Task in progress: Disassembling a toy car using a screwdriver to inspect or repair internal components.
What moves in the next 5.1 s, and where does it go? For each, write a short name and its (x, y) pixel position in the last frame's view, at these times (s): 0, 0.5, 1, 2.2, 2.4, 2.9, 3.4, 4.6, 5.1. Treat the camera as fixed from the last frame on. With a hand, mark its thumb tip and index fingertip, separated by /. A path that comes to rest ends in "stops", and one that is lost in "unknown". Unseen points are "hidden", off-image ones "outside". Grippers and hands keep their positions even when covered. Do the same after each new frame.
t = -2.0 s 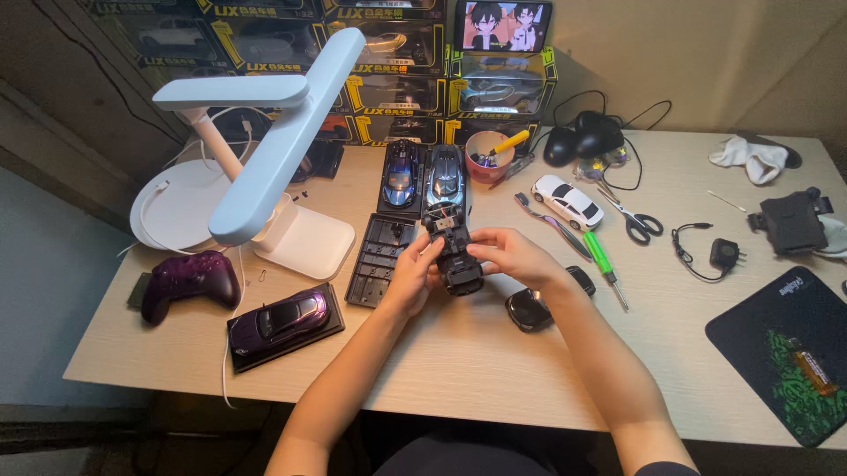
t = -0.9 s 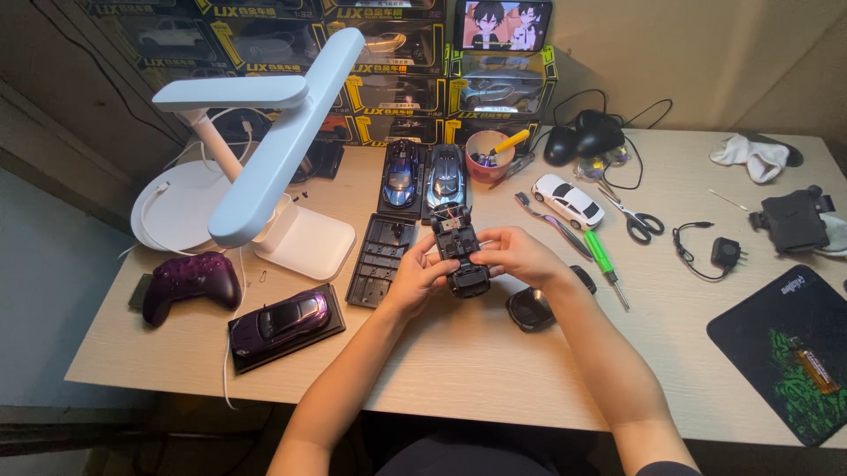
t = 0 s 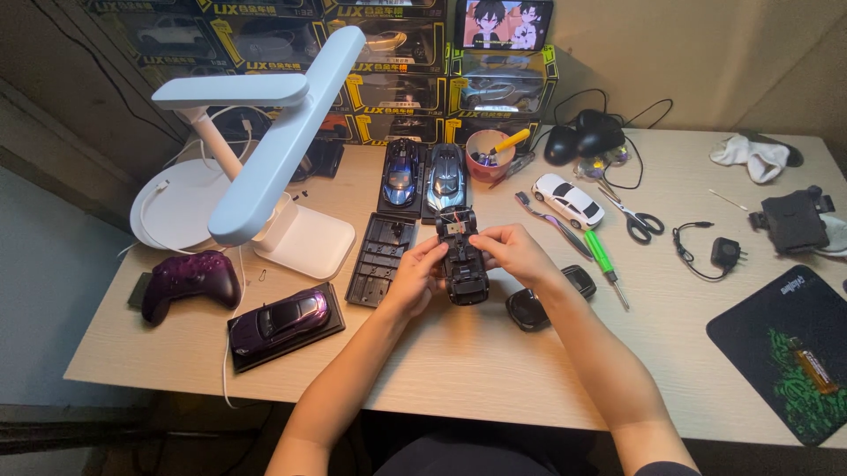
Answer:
black toy car chassis: (462, 257) (444, 232) (436, 229) (437, 232) (443, 235) (463, 250) (459, 254) (466, 265) (464, 264)
left hand: (449, 245)/(455, 234) (444, 245)/(433, 219) (429, 236)/(427, 220) (434, 236)/(432, 225) (436, 240)/(434, 222) (455, 256)/(454, 224) (445, 245)/(450, 234) (455, 249)/(462, 248) (451, 250)/(456, 246)
right hand: (470, 238)/(464, 246) (472, 244)/(468, 218) (458, 256)/(454, 240) (464, 242)/(460, 250) (456, 254)/(460, 256) (471, 235)/(466, 236) (470, 235)/(467, 242) (474, 250)/(476, 253) (473, 247)/(474, 254)

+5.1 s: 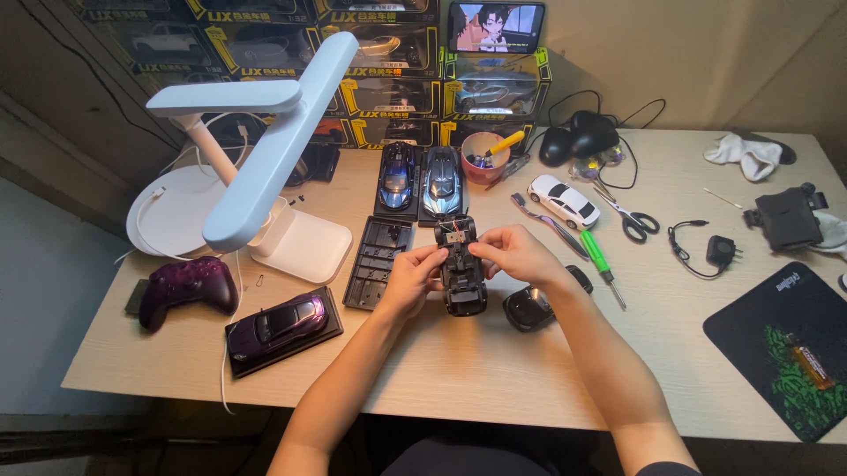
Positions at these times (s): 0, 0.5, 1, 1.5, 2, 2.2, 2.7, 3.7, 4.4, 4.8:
black toy car chassis: (461, 266) (462, 267) (458, 262) (442, 249) (432, 238) (431, 237) (437, 235) (445, 248) stops
black toy car body shell: (544, 299) (544, 299) (544, 299) (544, 299) (550, 292) (534, 292) (512, 284) (460, 234) stops
left hand: (447, 252)/(453, 249) (448, 253)/(453, 248) (446, 248)/(452, 243) (425, 237)/(428, 236) (408, 233)/(414, 232) (409, 234)/(412, 226) (418, 237)/(420, 227) (439, 248)/(442, 235) (441, 247)/(446, 230) (427, 241)/(440, 234)
right hand: (469, 249)/(470, 256) (471, 252)/(474, 258) (468, 245)/(465, 254) (484, 259)/(481, 263) (530, 344)/(507, 291) (505, 324)/(502, 288) (520, 310)/(517, 267) (462, 259)/(468, 219) (455, 262)/(459, 223) (481, 227)/(465, 215)

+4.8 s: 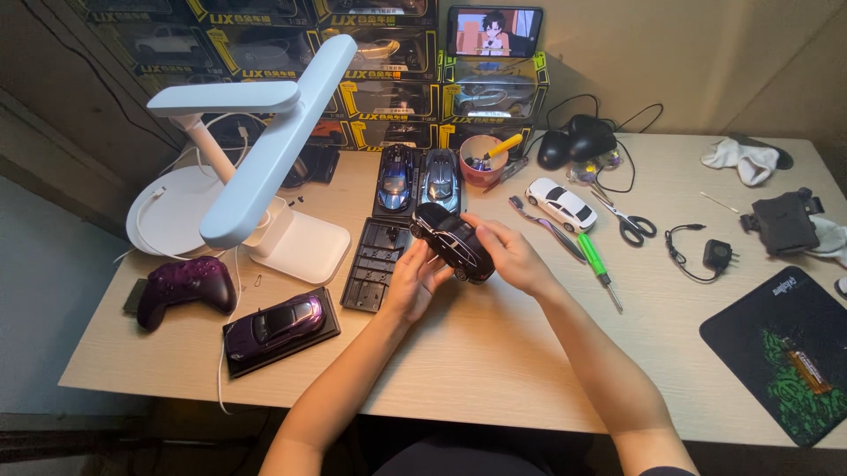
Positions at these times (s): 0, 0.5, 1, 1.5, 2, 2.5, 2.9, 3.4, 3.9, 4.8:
black toy car chassis: (443, 254) (439, 253) (435, 252) (421, 253) (435, 267) (471, 310) (475, 289) (474, 285) (474, 283) (469, 298)
black toy car body shell: (454, 241) (450, 247) (445, 246) (416, 265) (439, 291) (457, 312) hidden hidden hidden (453, 297)
left hand: (425, 242)/(438, 235) (435, 245)/(441, 233) (443, 250)/(441, 225) (425, 245)/(445, 240) (433, 264)/(456, 253) (470, 298)/(492, 312) (457, 273)/(474, 282) (443, 275)/(461, 281) (466, 278)/(484, 283) (466, 299)/(489, 291)
right hand: (479, 229)/(463, 216) (462, 255)/(459, 240) (445, 267)/(451, 238) (439, 303)/(434, 265) (583, 220)/(581, 207) (564, 247)/(554, 236) (384, 277)/(386, 279) (376, 281)/(377, 280) (378, 287)/(378, 285) (479, 255)/(483, 251)

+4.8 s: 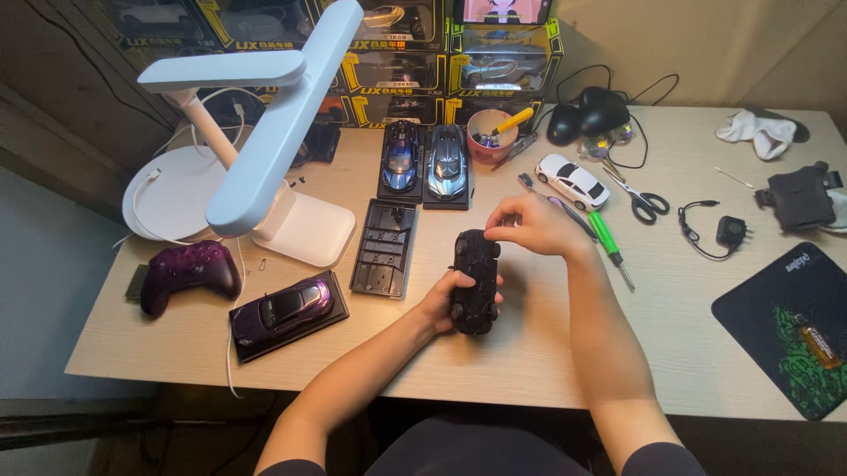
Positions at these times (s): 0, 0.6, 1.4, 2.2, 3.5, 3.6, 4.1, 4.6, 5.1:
black toy car chassis: (475, 280) (477, 284) (470, 281) (467, 260) (459, 272) (448, 251) (431, 248) stops
left hand: (472, 282)/(496, 273) (479, 283)/(496, 278) (462, 271)/(496, 276) (456, 248)/(481, 248) (424, 233)/(463, 238) (425, 231)/(465, 236) (407, 226)/(445, 222) stops
right hand: (487, 237)/(490, 233) (485, 242)/(487, 236) (476, 230)/(472, 228) (378, 264)/(378, 267) (433, 248)/(433, 249) (456, 256)/(453, 258) (441, 284)/(444, 288) (438, 285)/(438, 287) (467, 259)/(464, 253)

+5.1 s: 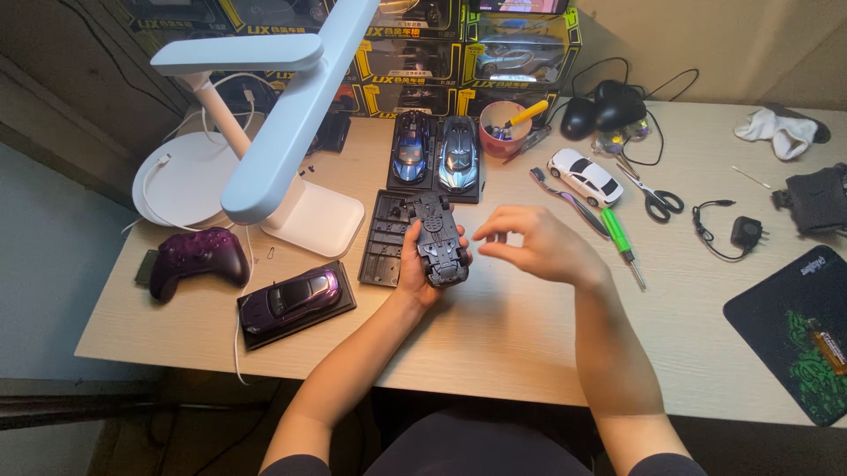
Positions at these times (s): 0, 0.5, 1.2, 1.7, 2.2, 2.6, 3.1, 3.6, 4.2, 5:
black toy car chassis: (441, 239) (474, 273) (471, 269) (474, 271) (474, 271) (474, 273) stops
green-handled screwdriver: (621, 241) (621, 241) (645, 222) (560, 191) (561, 193) (563, 191) (579, 202) (576, 208) (583, 203) (585, 206)
left hand: (416, 217)/(455, 220) (463, 249)/(499, 266) (454, 238)/(497, 253) (463, 240)/(497, 262) (464, 241)/(496, 262) (469, 248)/(497, 267) (482, 252)/(508, 277) stops
right hand: (478, 251)/(475, 245) (574, 207)/(569, 196) (634, 226)/(647, 216) (539, 186)/(541, 164) (528, 189)/(527, 172) (536, 184)/(538, 166) (528, 184)/(550, 188) (546, 186)/(556, 193) (548, 181)/(556, 193) (526, 194)/(549, 191)

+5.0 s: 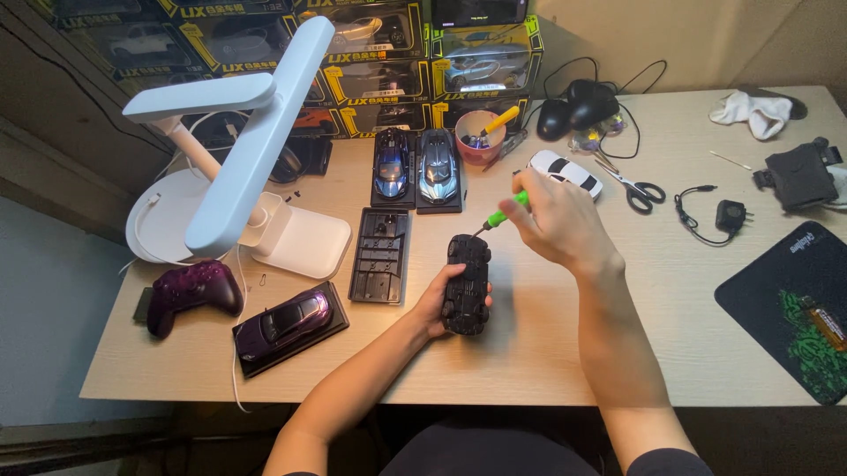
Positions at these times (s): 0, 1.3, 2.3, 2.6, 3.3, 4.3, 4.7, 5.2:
left hand: (464, 261)/(489, 280) (462, 259)/(489, 281) (465, 262)/(489, 281) (464, 262)/(489, 281) (468, 266)/(490, 284) (472, 275)/(489, 292) (471, 271)/(487, 286) (482, 278)/(486, 287)
right hand: (496, 201)/(521, 196) (511, 199)/(534, 200) (509, 195)/(529, 202) (514, 188)/(536, 209) (509, 200)/(529, 201) (523, 202)/(548, 212) (514, 210)/(528, 199) (513, 203)/(544, 212)

